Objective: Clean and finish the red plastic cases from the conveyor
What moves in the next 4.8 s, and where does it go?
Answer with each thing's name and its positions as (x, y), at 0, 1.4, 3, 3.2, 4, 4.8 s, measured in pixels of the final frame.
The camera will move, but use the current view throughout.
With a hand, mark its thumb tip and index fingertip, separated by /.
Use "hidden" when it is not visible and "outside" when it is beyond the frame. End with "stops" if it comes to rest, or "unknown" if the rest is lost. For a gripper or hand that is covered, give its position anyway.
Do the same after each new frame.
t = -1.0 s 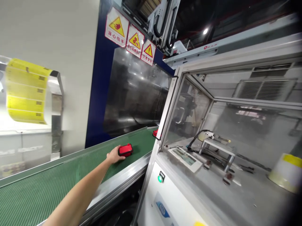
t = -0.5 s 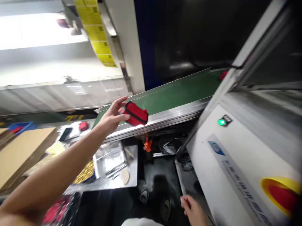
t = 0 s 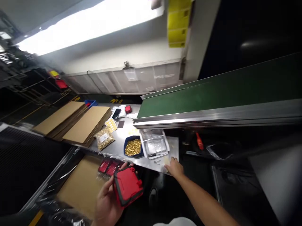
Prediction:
red and black plastic case: (128, 186) (118, 203) (118, 209) (115, 212) (124, 194) (129, 179)
beige wedge-shaped scraper: (167, 162) (125, 202) (167, 165) (164, 164) stops
left hand: (117, 178)/(123, 167) (115, 176)/(125, 180) (105, 189)/(125, 188) (95, 200)/(115, 183) (116, 199)/(137, 175) (136, 205)/(131, 159)
right hand: (166, 165)/(169, 161) (124, 204)/(117, 195) (165, 166)/(169, 164) (158, 163)/(162, 166) (128, 196)/(128, 175) (137, 176)/(135, 164)

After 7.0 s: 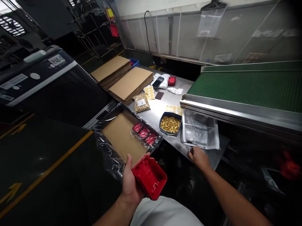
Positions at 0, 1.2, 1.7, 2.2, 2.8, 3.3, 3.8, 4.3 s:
red and black plastic case: (150, 177) (158, 177) (163, 182) (164, 188) (168, 196) (170, 197) (166, 195) (168, 195)
small metal clippers: (192, 151) (155, 170) (167, 172) (161, 173) (163, 176) (173, 178) (163, 179) (166, 178)
left hand: (133, 155)/(148, 154) (148, 148)/(162, 153) (151, 150)/(165, 156) (156, 153)/(171, 163) (160, 155)/(175, 166) (158, 155)/(175, 169) (157, 154)/(175, 166) (158, 154)/(175, 165)
right hand: (190, 153)/(192, 151) (158, 173)/(155, 181) (167, 178)/(163, 177) (164, 179)/(158, 174) (166, 181)/(164, 181) (179, 191)/(173, 180) (167, 187)/(164, 186) (172, 187)/(168, 186)

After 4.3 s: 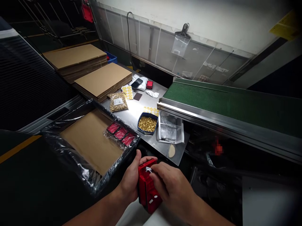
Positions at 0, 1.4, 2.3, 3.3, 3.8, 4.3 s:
red and black plastic case: (150, 186) (165, 178) (165, 168) (169, 172) (166, 169) (162, 159)
small metal clippers: (149, 170) (169, 157) (181, 157) (183, 156) (194, 159) (189, 203)
left hand: (140, 150)/(155, 158) (170, 189)/(167, 164) (161, 173)/(155, 160) (174, 183)/(164, 175) (175, 192)/(170, 152) (168, 174)/(167, 147)
right hand: (155, 175)/(151, 176) (172, 150)/(168, 160) (185, 155)/(176, 160) (186, 158)/(180, 162) (198, 163)/(185, 154) (189, 206)/(176, 201)

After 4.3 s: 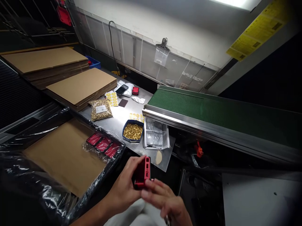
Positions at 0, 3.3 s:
small metal clippers: (167, 219) (149, 154)
right hand: (165, 225)/(155, 219) (148, 154)/(153, 157)

